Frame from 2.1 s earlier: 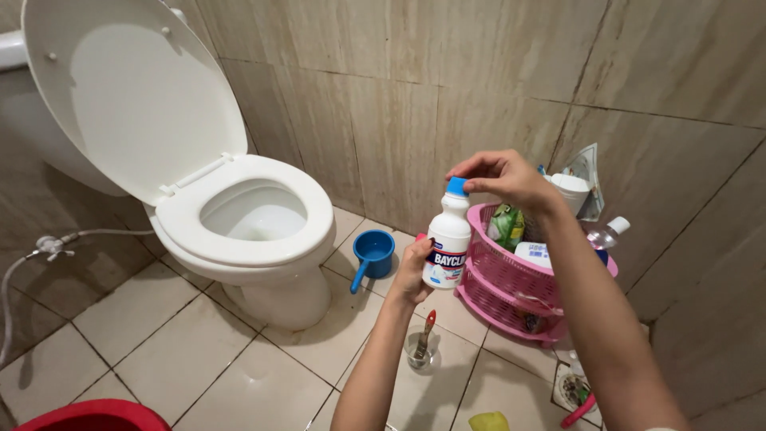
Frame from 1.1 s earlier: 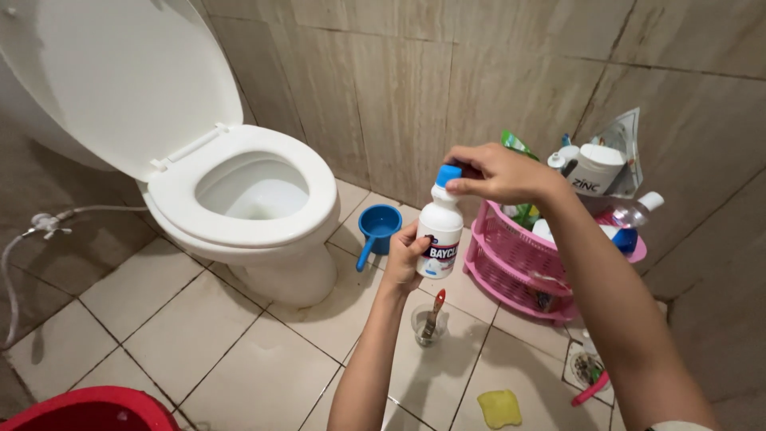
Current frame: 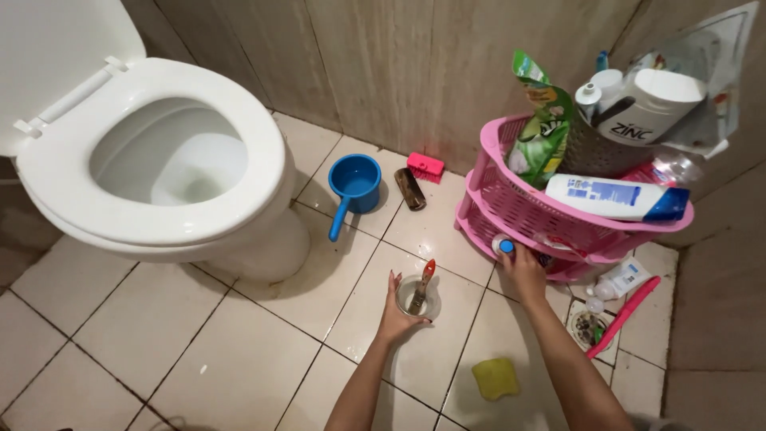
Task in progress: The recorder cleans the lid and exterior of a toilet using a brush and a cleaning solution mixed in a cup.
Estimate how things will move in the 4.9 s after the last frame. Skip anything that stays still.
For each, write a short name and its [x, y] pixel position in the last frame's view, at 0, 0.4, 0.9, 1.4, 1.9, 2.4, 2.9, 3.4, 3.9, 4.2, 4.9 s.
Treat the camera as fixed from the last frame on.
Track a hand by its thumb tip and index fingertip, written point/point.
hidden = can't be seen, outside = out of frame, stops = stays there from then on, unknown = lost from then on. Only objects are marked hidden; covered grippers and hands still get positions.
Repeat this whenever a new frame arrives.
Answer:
clear plastic cup: [414, 297] [414, 286] [347, 217] [76, 22] outside outside outside outside outside outside outside
paintbrush with red handle: [423, 285] [421, 273] [355, 198] [94, 9] outside outside [120, 2] outside outside outside outside
left hand: [432, 322]/[389, 269] [431, 305]/[383, 263] [374, 242]/[312, 183] [131, 59]/outside [45, 26]/outside outside outside outside outside outside [40, 70]/outside
right hand: [500, 251]/[514, 240] [436, 263]/[447, 236] [354, 191]/[350, 176] outside outside outside outside outside outside outside outside

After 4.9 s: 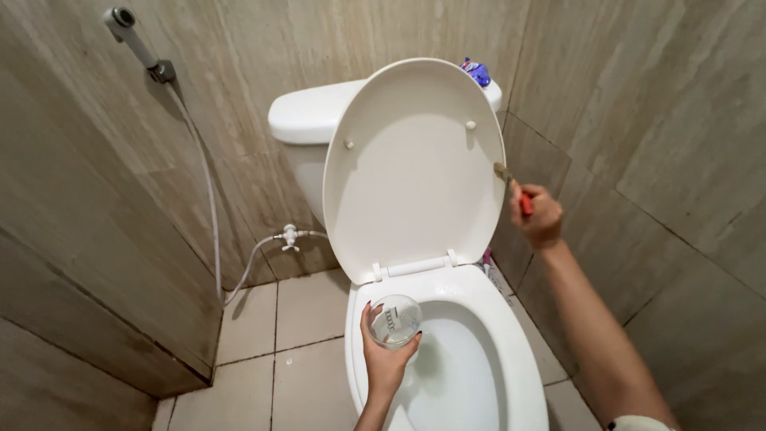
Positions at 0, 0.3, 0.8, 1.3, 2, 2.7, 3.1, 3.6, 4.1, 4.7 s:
clear plastic cup: [395, 321] [399, 327] [400, 332] [404, 345] [420, 289] [408, 335] [354, 344] [349, 331] [344, 343] [348, 342]
paintbrush with red handle: [513, 187] [515, 190] [511, 157] [508, 152] [431, 286] [427, 308] [390, 251] [377, 245] [368, 251] [368, 209]
left hand: [419, 336]/[368, 303] [423, 344]/[374, 308] [425, 348]/[375, 314] [428, 362]/[377, 325] [440, 310]/[401, 268] [428, 354]/[387, 313] [379, 359]/[331, 331] [375, 341]/[324, 321] [373, 347]/[319, 333] [381, 347]/[319, 335]
right hand: [512, 198]/[523, 200] [511, 193]/[521, 198] [510, 170]/[519, 174] [505, 161]/[518, 167] [428, 277]/[443, 269] [446, 307]/[447, 294] [393, 250]/[394, 244] [382, 247]/[375, 247] [370, 255]/[366, 253] [377, 208]/[371, 206]

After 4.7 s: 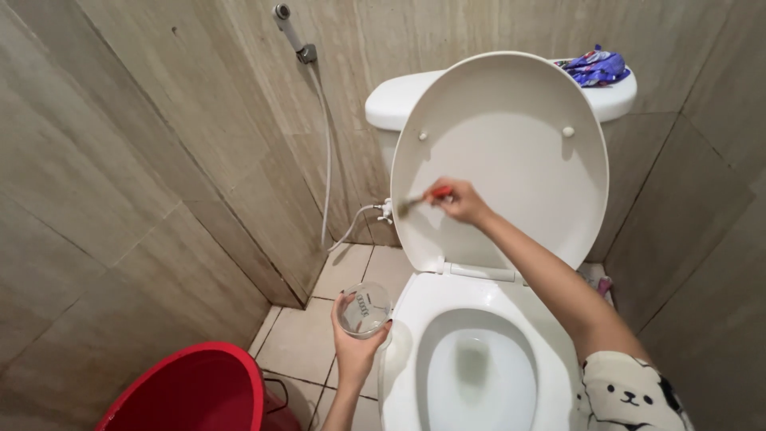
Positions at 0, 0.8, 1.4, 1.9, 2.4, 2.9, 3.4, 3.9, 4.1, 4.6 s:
clear plastic cup: [363, 310] [386, 301] [380, 297] [387, 283] [380, 209] [350, 227] [360, 237] [367, 242] stops
paintbrush with red handle: [424, 198] [444, 128] [430, 121] [410, 172] [414, 185] [400, 196] [416, 159] [428, 126] [500, 82] [413, 134]
left hand: [389, 325]/[342, 295] [409, 320]/[366, 284] [404, 313]/[362, 280] [409, 298]/[365, 265] [401, 226]/[363, 196] [370, 239]/[332, 215] [380, 249]/[344, 219] [386, 259]/[352, 224] [385, 262]/[354, 227] [383, 265]/[353, 227]
right hand: [434, 199]/[427, 195] [449, 140]/[456, 139] [436, 129]/[438, 125] [422, 183]/[420, 186] [409, 191]/[409, 185] [400, 189]/[402, 186] [414, 164]/[412, 158] [436, 134]/[429, 130] [517, 78]/[524, 63] [421, 172]/[418, 167]

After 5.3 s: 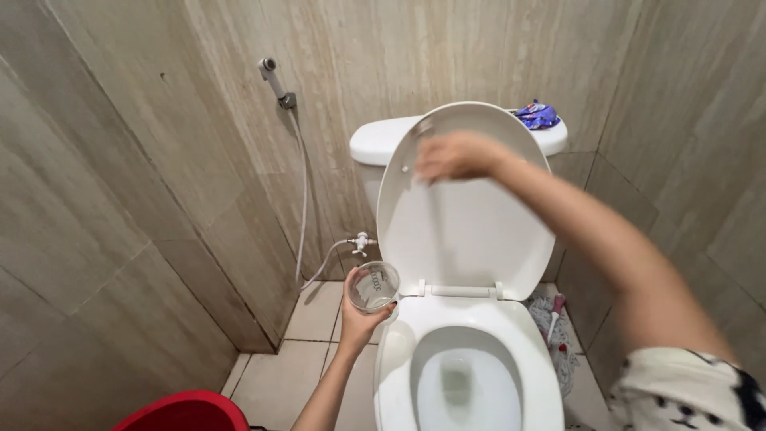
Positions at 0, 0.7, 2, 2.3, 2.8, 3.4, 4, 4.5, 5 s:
clear plastic cup: [373, 286] [388, 292] [407, 314] [415, 314] [419, 316] [425, 320] [423, 320] [433, 323] [442, 322]
paintbrush with red handle: [424, 144] [529, 140] [536, 268] [559, 202] [562, 222] [540, 272] [546, 254] [562, 198] [560, 207]
left hand: [394, 308]/[359, 267] [405, 311]/[371, 269] [426, 338]/[395, 290] [432, 339]/[400, 289] [436, 341]/[404, 291] [442, 346]/[410, 295] [440, 345]/[407, 294] [450, 348]/[417, 294] [459, 345]/[426, 298]
right hand: [430, 179]/[425, 172] [527, 158]/[530, 163] [532, 275]/[533, 280] [555, 208]/[563, 223] [560, 217]/[567, 230] [541, 265]/[547, 272] [546, 257]/[552, 264] [563, 198]/[572, 210] [557, 214]/[563, 221]

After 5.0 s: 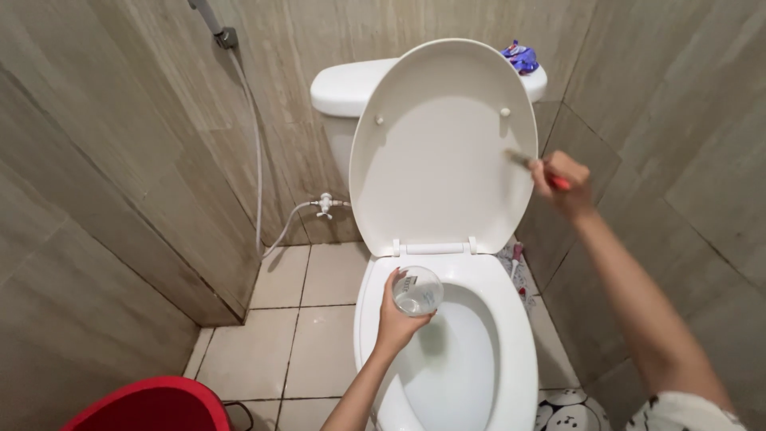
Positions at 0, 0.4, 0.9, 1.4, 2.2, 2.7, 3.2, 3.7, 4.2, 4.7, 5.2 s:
clear plastic cup: [416, 292] [439, 308] [428, 314] [407, 289] [376, 300] [375, 305] [380, 303] stops
paintbrush with red handle: [535, 169] [451, 305] [451, 308] [449, 212] [405, 206] [414, 218] [425, 154] [457, 158] [455, 182] [445, 217] [435, 221]
left hand: [434, 314]/[399, 269] [454, 334]/[430, 275] [441, 334]/[412, 285] [424, 308]/[388, 267] [396, 320]/[355, 281] [395, 324]/[355, 283] [400, 323]/[360, 283] stops
right hand: [532, 176]/[538, 184] [440, 312]/[454, 309] [451, 304]/[468, 304] [456, 202]/[469, 215] [413, 188]/[419, 194] [412, 211]/[416, 213] [430, 148]/[429, 156] [465, 149]/[465, 161] [457, 175]/[459, 186] [446, 219]/[444, 216] [431, 226]/[437, 224]

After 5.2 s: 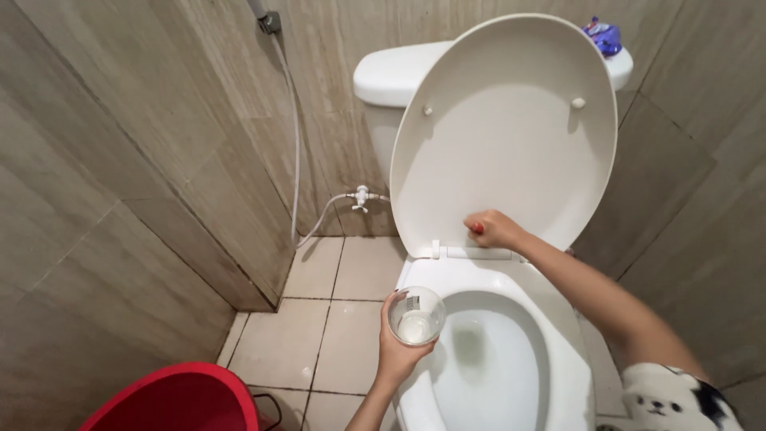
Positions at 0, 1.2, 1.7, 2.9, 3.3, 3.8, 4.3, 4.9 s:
clear plastic cup: [415, 316] [418, 321] [424, 310] [413, 313] [405, 303] [415, 276] [410, 283] [401, 276]
paintbrush with red handle: [476, 227] [515, 181] [463, 205] [489, 96] [507, 101] [440, 259] [411, 268] [415, 279]
left hand: [435, 342]/[396, 292] [438, 348]/[400, 294] [445, 335]/[404, 281] [435, 338]/[394, 285] [425, 330]/[388, 277] [425, 303]/[398, 250] [421, 311]/[396, 249] [417, 301]/[386, 248]
right hand: [471, 232]/[478, 230] [517, 179]/[516, 179] [458, 189]/[466, 192] [496, 76]/[502, 95] [512, 90]/[521, 95] [450, 262]/[452, 248] [415, 270]/[418, 267] [430, 274]/[431, 268]

